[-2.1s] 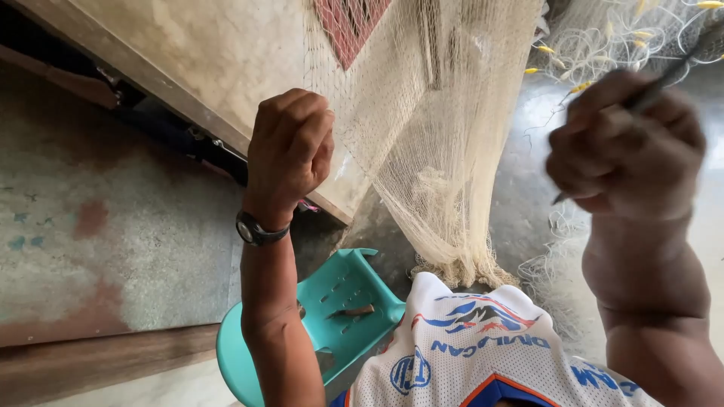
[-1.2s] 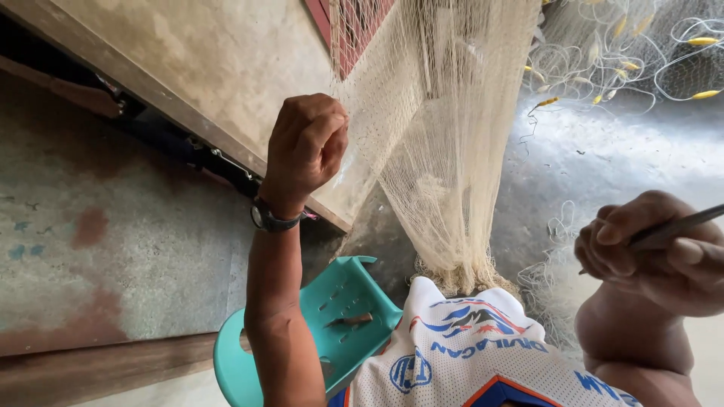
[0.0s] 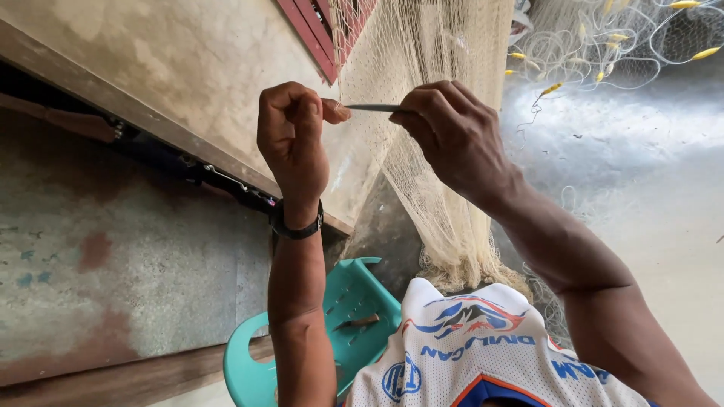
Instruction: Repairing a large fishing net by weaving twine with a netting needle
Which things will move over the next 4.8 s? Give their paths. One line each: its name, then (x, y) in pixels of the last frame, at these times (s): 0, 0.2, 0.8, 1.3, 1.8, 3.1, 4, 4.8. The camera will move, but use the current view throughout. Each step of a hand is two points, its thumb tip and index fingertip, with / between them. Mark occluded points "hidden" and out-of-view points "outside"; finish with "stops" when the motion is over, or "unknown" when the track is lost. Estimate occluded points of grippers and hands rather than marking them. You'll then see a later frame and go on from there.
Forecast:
dark netting needle: (390, 109) (390, 107) (370, 96) (408, 76) (535, 66) (371, 109) (388, 104) (515, 185)
large cream fishing net: (436, 158) (438, 168) (467, 136) (477, 153) (451, 153) (410, 167) (438, 179) (447, 123)
left hand: (310, 102)/(316, 102) (315, 103)/(320, 100) (349, 92)/(349, 89) (392, 84)/(391, 75) (360, 87)/(358, 84) (321, 93)/(324, 96) (374, 84)/(370, 86) (346, 86)/(345, 92)
right hand: (398, 109)/(401, 108) (397, 107)/(398, 109) (392, 99)/(389, 88) (407, 87)/(404, 67) (620, 70)/(620, 56) (374, 106)/(362, 102) (393, 119)/(412, 95) (554, 150)/(542, 151)

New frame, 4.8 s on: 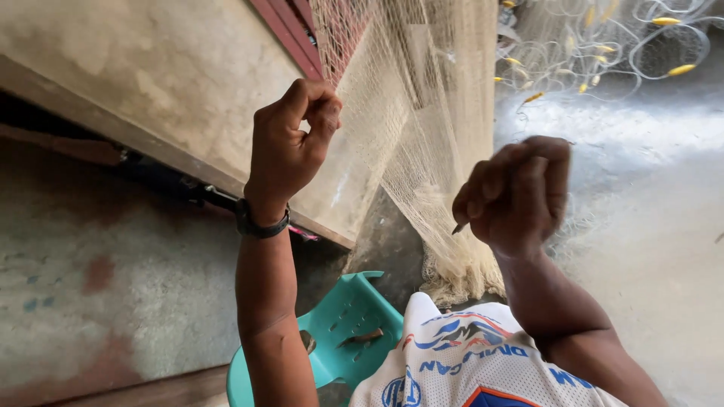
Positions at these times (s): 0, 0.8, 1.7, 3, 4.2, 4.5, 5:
dark netting needle: (498, 192) (441, 228) (528, 163) (426, 342) (426, 333) (432, 329) (386, 312)
large cream fishing net: (430, 136) (393, 140) (364, 155) (412, 140) (435, 118) (446, 106) (456, 123)
left hand: (332, 104)/(332, 110) (298, 97)/(274, 80) (311, 99)/(302, 111) (327, 142)/(315, 113) (431, 143)/(438, 141) (445, 136)/(438, 145) (435, 128)/(425, 109)
right hand: (532, 158)/(521, 158) (419, 233)/(410, 231) (511, 144)/(501, 145) (416, 331)/(409, 329) (413, 318)/(406, 312) (422, 317)/(413, 308) (382, 308)/(373, 298)

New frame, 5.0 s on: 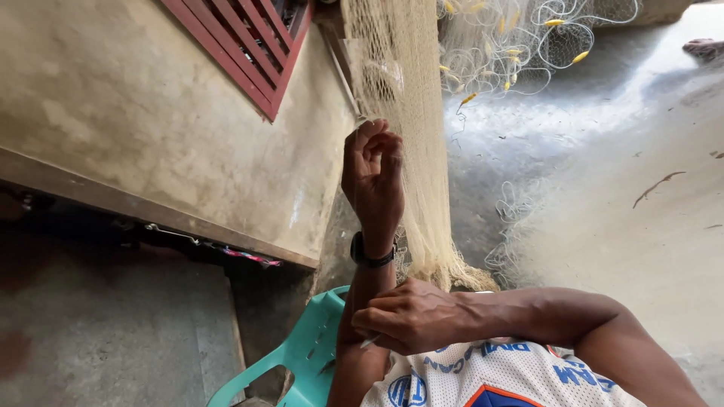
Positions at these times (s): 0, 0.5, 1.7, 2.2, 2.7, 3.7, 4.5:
dark netting needle: (373, 337) (348, 346) (220, 288) (221, 291) (240, 323) (438, 125) (361, 125)
large cream fishing net: (413, 136) (378, 138) (420, 137) (386, 139) (378, 140) (410, 155) (425, 129)
left hand: (393, 143)/(381, 125) (331, 135)/(320, 138) (417, 147)/(410, 147) (326, 113)/(316, 100) (312, 115)/(315, 110) (320, 125)/(319, 123) (258, 144)/(241, 133)
right hand: (369, 333)/(356, 325) (347, 345)/(336, 335) (238, 292)/(227, 276) (233, 297)/(223, 284) (254, 323)/(242, 318) (409, 131)/(413, 118) (336, 137)/(337, 134)

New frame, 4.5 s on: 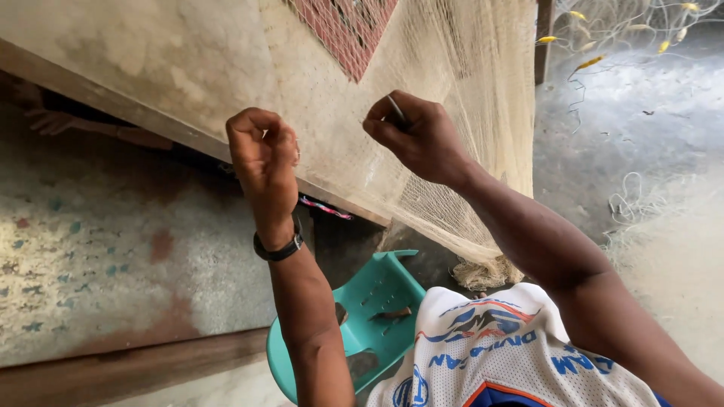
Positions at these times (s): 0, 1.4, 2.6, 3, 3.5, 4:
dark netting needle: (398, 112) (461, 103) (482, 109) (471, 275) (472, 97) (341, 119)
large cream fishing net: (464, 124) (417, 155) (401, 144) (395, 135) (378, 154) (371, 166)
left hand: (287, 130)/(271, 120) (354, 115)/(355, 113) (369, 133)/(368, 126) (353, 124)/(345, 113) (328, 133)/(322, 135) (331, 143)/(330, 143)
right hand: (370, 123)/(370, 121) (425, 113)/(437, 124) (451, 117)/(449, 113) (460, 277)/(449, 273) (477, 107)/(459, 66) (334, 85)/(355, 92)

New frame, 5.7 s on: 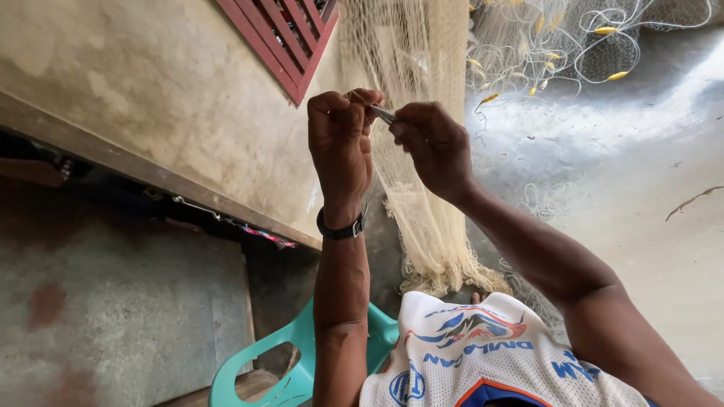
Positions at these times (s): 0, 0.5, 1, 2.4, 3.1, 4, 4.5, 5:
dark netting needle: (387, 116) (443, 183) (566, 191) (508, 194) (443, 282) (465, 256) (465, 247) (452, 247)
large cream fishing net: (419, 147) (416, 133) (422, 137) (413, 134) (417, 136) (440, 128) (426, 128) (407, 136)
left hand: (355, 105)/(344, 106) (361, 111)/(352, 113) (351, 119)/(346, 120) (332, 135)/(322, 141) (340, 145)/(327, 151) (370, 131)/(356, 118) (359, 144)/(341, 132) (350, 148)/(333, 144)
right hand: (394, 125)/(397, 114) (429, 178)/(423, 160) (582, 184)/(570, 188) (493, 196)/(473, 197) (437, 279)/(421, 273) (455, 257)/(440, 254) (449, 248)/(441, 244) (436, 245)/(428, 244)

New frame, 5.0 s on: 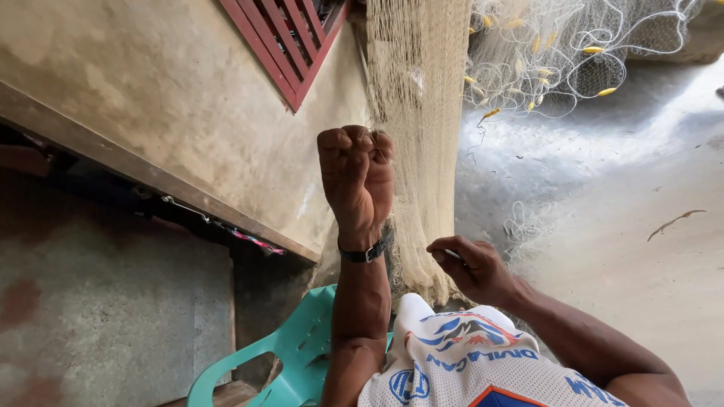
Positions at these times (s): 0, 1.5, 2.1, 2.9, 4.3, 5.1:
dark netting needle: (455, 256) (448, 288) (530, 198) (541, 198) (429, 109) (393, 120)
large cream fishing net: (419, 141) (419, 139) (402, 148) (398, 154) (424, 159) (432, 166)
left hand: (361, 150)/(343, 145) (367, 148)/(341, 151) (338, 150)/(316, 140) (326, 161)/(312, 156) (328, 137)/(335, 138) (336, 132)/(337, 132)
right hand: (438, 253)/(430, 252) (434, 290)/(419, 286) (523, 185)/(508, 189) (536, 186)/(519, 191) (431, 113)/(416, 95) (402, 118)/(397, 114)

